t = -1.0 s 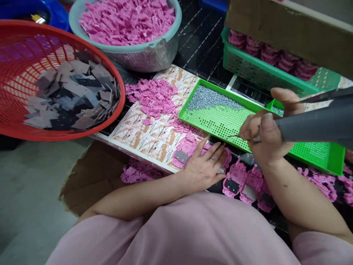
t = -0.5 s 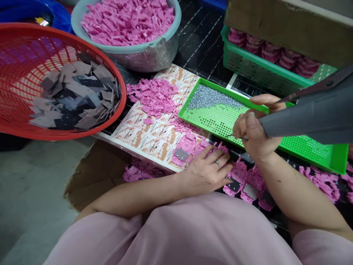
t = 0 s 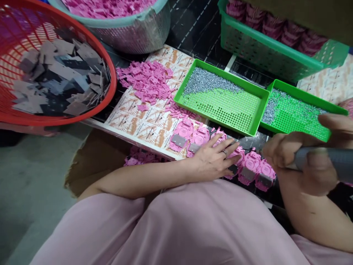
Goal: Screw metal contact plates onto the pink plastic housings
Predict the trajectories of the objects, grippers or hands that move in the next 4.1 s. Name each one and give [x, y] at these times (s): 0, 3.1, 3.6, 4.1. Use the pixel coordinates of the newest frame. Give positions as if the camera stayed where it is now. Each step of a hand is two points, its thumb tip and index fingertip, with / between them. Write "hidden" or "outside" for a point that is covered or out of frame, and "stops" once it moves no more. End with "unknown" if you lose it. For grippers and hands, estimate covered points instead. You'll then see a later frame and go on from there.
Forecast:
grey electric screwdriver: [325, 160] outside outside outside
pink housing with plate: [234, 160] [228, 149] [225, 147] [225, 147]
pink housing with plate: [249, 168] [249, 168] [244, 154] [231, 147]
pink housing with plate: [265, 175] [265, 175] [262, 169] [248, 163]
left hand: [234, 173]/[240, 156] [240, 170]/[246, 153] [260, 191]/[272, 174] [248, 185]/[260, 166]
right hand: [309, 155]/[323, 123] outside unknown

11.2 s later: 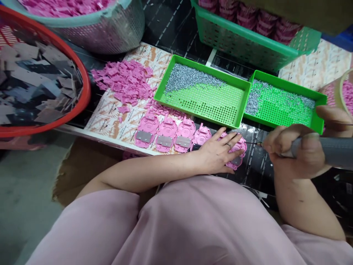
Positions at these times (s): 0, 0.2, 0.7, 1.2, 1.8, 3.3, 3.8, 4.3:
grey electric screwdriver: [328, 151] [320, 148] [339, 168] outside stops
pink housing with plate: [146, 130] [146, 130] [146, 130] [147, 129] [114, 156] hidden hidden hidden
pink housing with plate: [166, 134] [166, 134] [166, 134] [168, 133] [129, 160] hidden hidden hidden
pink housing with plate: [185, 135] [185, 135] [185, 135] [185, 135] [143, 167] hidden hidden hidden
pink housing with plate: [201, 138] [201, 138] [201, 138] [201, 138] [160, 165] hidden hidden hidden
pink housing with plate: [221, 142] [221, 142] [223, 142] [218, 154] [169, 163] hidden hidden hidden
pink housing with plate: [236, 152] [236, 152] [238, 152] [234, 161] [181, 159] hidden hidden hidden
left hand: [235, 173]/[243, 150] [235, 171]/[243, 150] [237, 171]/[244, 151] [187, 152]/[189, 129] [115, 179]/[119, 160] [144, 134]/[148, 124] stops
right hand: [299, 137]/[288, 152] [284, 133]/[274, 152] unknown

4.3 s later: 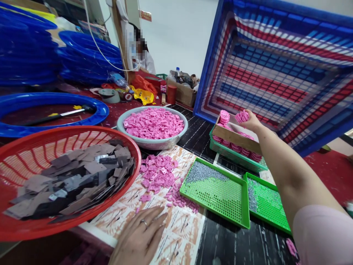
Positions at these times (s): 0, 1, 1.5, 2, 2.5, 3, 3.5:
pink plastic housing: hidden hidden hidden outside [240, 249] [213, 231] [192, 221]
pink plastic housing: hidden hidden hidden hidden outside [216, 260] [216, 260]
pink plastic housing: [242, 117] outside outside outside outside outside outside
left hand: [159, 228]/[168, 215] outside/[228, 238] outside/[236, 230] outside/[252, 244] outside/[245, 231] [226, 259]/[217, 221] [207, 246]/[199, 212]
right hand: [237, 117]/[240, 113] outside/[240, 257] outside/[248, 250] outside/[276, 258] outside/[270, 259] outside/[280, 252] outside/[272, 253]

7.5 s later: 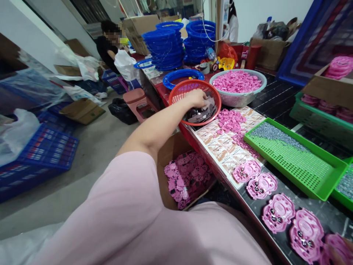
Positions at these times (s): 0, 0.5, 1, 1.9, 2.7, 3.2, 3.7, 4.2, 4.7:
pink plastic housing: hidden hidden [339, 256] outside stops
bunch of grey plates: [203, 102] [198, 92] [228, 120] outside outside outside [352, 264] [336, 254] [334, 257]
left hand: [207, 107]/[208, 102] [199, 83]/[203, 87] unknown

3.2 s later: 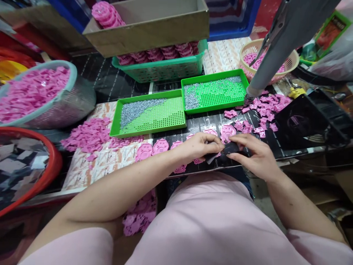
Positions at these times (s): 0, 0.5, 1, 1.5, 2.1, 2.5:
bunch of grey plates: [212, 153] [209, 146] [205, 149] [196, 158] [194, 159] [189, 149]
dark contact plate: [231, 149] [233, 143] hidden hidden hidden hidden
grey contact plate: hidden hidden [217, 145] [211, 146] [209, 158] [216, 148]
left hand: [228, 148]/[222, 152] [219, 141]/[217, 140] [214, 144]/[216, 134] [217, 146]/[210, 154] [214, 150]/[208, 155] [201, 155]/[202, 140]
right hand: [230, 155]/[228, 137] [236, 147]/[235, 141] [221, 151]/[221, 146] [220, 149]/[211, 144] [222, 160]/[211, 158] [227, 153]/[218, 150]

